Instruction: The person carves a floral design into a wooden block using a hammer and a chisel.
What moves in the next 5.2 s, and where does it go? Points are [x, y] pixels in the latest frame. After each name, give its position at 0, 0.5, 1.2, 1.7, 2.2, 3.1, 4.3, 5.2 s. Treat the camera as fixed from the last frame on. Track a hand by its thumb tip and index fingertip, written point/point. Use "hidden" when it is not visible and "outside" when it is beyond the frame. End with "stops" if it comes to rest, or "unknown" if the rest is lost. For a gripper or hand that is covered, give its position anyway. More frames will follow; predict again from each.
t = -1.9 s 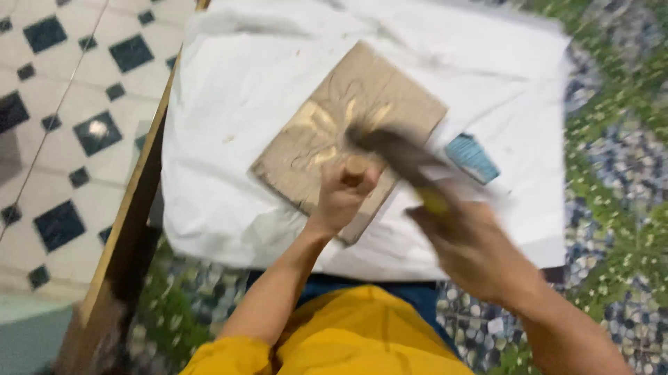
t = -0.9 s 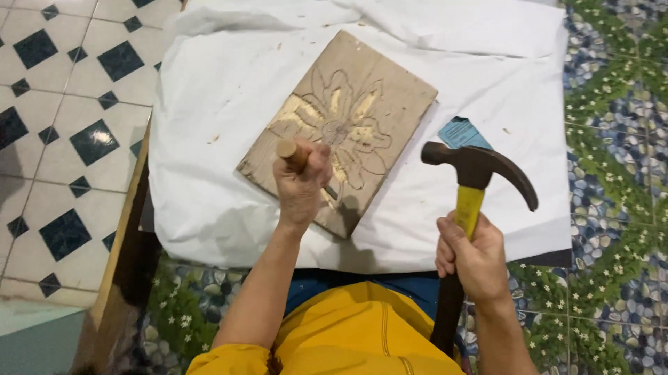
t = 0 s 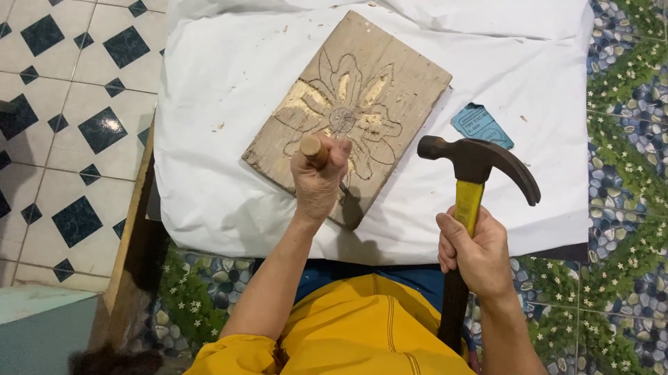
claw hammer with yellow and black handle: [468, 203] [472, 204] [472, 207] [468, 206] [423, 187] [484, 190] [463, 197] [446, 188]
chisel with wooden handle: [319, 158] [320, 157] [322, 157] [328, 159] [351, 163] [320, 155] [320, 167] [327, 165]
left hand: [351, 137]/[333, 170] [351, 137]/[336, 171] [352, 137]/[342, 167] [364, 140]/[346, 169] [376, 161]/[367, 174] [348, 140]/[333, 169] [349, 145]/[337, 173] [363, 147]/[341, 179]
right hand: [444, 214]/[445, 225] [447, 215]/[445, 225] [448, 219]/[447, 232] [444, 220]/[443, 232] [409, 211]/[404, 200] [447, 208]/[444, 220] [440, 212]/[438, 225] [424, 204]/[428, 218]

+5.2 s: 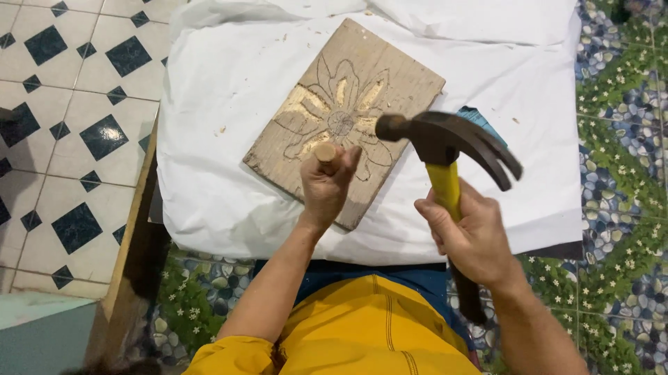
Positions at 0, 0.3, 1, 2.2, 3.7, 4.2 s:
claw hammer with yellow and black handle: [445, 185] [417, 185] [480, 189] [450, 192] [456, 197] [453, 197]
chisel with wooden handle: [329, 165] [347, 165] [310, 157] [341, 162] [325, 169] [325, 170]
left hand: [364, 147]/[343, 178] [382, 156]/[349, 183] [337, 144]/[327, 165] [375, 151]/[347, 177] [360, 154]/[344, 180] [359, 157]/[343, 180]
right hand: [424, 201]/[428, 215] [404, 208]/[396, 188] [448, 209]/[450, 211] [430, 208]/[431, 217] [434, 212]/[433, 224] [431, 212]/[431, 224]

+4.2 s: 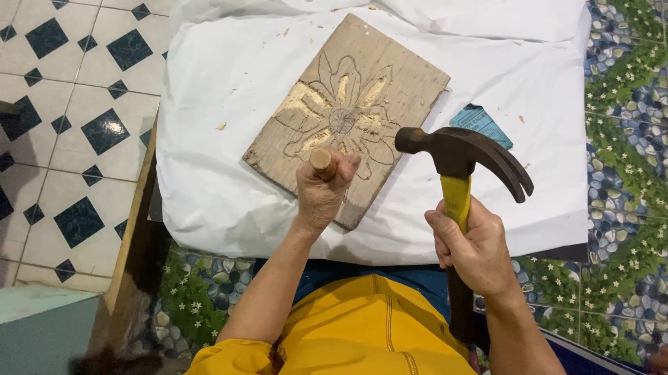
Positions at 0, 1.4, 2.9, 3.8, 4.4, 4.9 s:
claw hammer with yellow and black handle: [455, 198] [481, 198] [449, 185] [438, 185] [438, 184] [442, 179]
chisel with wooden handle: [326, 170] [339, 173] [270, 160] [302, 131] [308, 138] [333, 136]
left hand: [361, 157]/[344, 180] [369, 167]/[363, 181] [310, 149]/[299, 166] [330, 116]/[324, 140] [339, 122]/[333, 145] [362, 137]/[360, 140]
right hand: [433, 213]/[432, 226] [437, 217]/[442, 212] [436, 190]/[435, 199] [435, 191]/[431, 202] [435, 192]/[430, 202] [441, 185]/[425, 197]

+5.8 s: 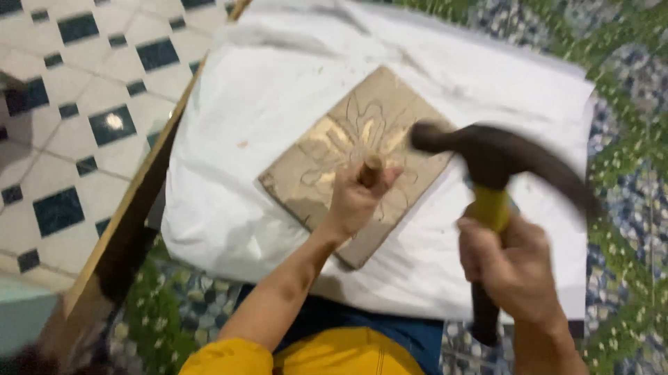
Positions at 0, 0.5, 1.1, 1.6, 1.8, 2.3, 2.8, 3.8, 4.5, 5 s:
claw hammer with yellow and black handle: [491, 208] [465, 244] [463, 246] [464, 242] [547, 254] [522, 242] [488, 247] [512, 242] [486, 248] [509, 256]
chisel with wooden handle: [369, 175] [323, 166] [346, 178] [377, 188] [378, 190] [345, 177] [355, 184] [364, 187] [366, 193] [374, 199]
left hand: [397, 176]/[384, 189] [344, 160]/[342, 160] [375, 165]/[365, 187] [412, 186]/[386, 203] [406, 188]/[382, 209] [372, 173]/[355, 194] [381, 184]/[373, 199] [398, 188]/[381, 207] [398, 195]/[386, 207] [405, 200]/[385, 216]
right hand: [467, 228]/[463, 226] [455, 250]/[446, 256] [453, 250]/[446, 260] [451, 246]/[444, 258] [502, 259]/[504, 253] [489, 252]/[485, 258] [464, 257]/[458, 257] [437, 261]/[437, 261] [456, 258]/[451, 259] [472, 272]/[468, 267]

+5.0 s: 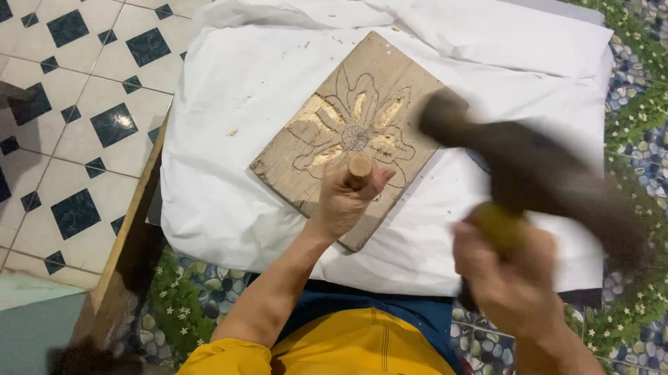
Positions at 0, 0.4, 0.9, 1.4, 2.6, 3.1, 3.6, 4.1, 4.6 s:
claw hammer with yellow and black handle: [499, 224] [500, 220] [477, 224] [498, 216] [468, 222] [448, 208] [486, 223] [471, 228] [511, 240]
chisel with wooden handle: [358, 177] [338, 168] [341, 172] [356, 179] [348, 178] [360, 181] [347, 192] [353, 193] [354, 198]
left hand: [390, 175]/[371, 194] [369, 163]/[364, 182] [371, 172]/[363, 184] [385, 180]/[373, 196] [378, 181]/[374, 187] [391, 181]/[375, 200] [378, 196]/[371, 198] [387, 195]/[378, 200] [385, 201]/[377, 208]
right hand: [462, 244]/[456, 240] [468, 234]/[466, 241] [453, 237]/[447, 242] [469, 236]/[464, 244] [444, 238]/[443, 245] [430, 233]/[430, 232] [464, 236]/[456, 243] [449, 242]/[443, 246] [470, 255]/[472, 250]

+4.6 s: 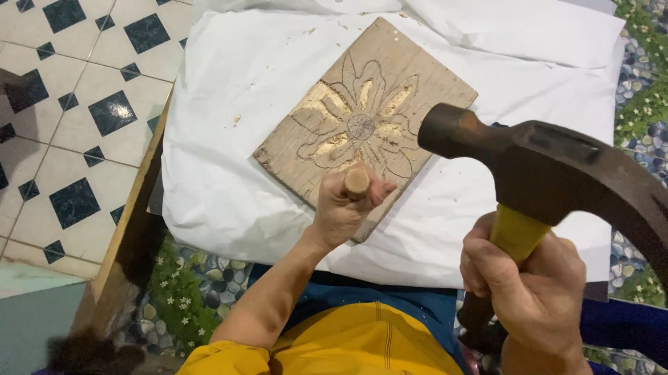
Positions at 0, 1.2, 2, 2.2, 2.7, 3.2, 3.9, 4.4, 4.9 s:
claw hammer with yellow and black handle: [517, 231] [518, 218] [475, 218] [471, 219] [517, 227] [498, 215] [473, 217] [469, 226] [470, 225]
chisel with wooden handle: [356, 191] [359, 184] [338, 175] [341, 176] [354, 180] [307, 152] [416, 190] [438, 205] [437, 203]
left hand: [387, 194]/[379, 200] [388, 191]/[381, 197] [371, 178]/[365, 182] [373, 180]/[365, 186] [383, 182]/[381, 193] [330, 149]/[335, 148] [439, 201]/[436, 191] [463, 209]/[467, 202] [467, 205]/[468, 201]
right hand: [475, 247]/[476, 242] [473, 237]/[473, 236] [451, 233]/[447, 237] [448, 233]/[443, 237] [467, 246]/[468, 248] [473, 226]/[468, 230] [464, 224]/[455, 232] [470, 226]/[457, 236] [470, 223]/[460, 234]

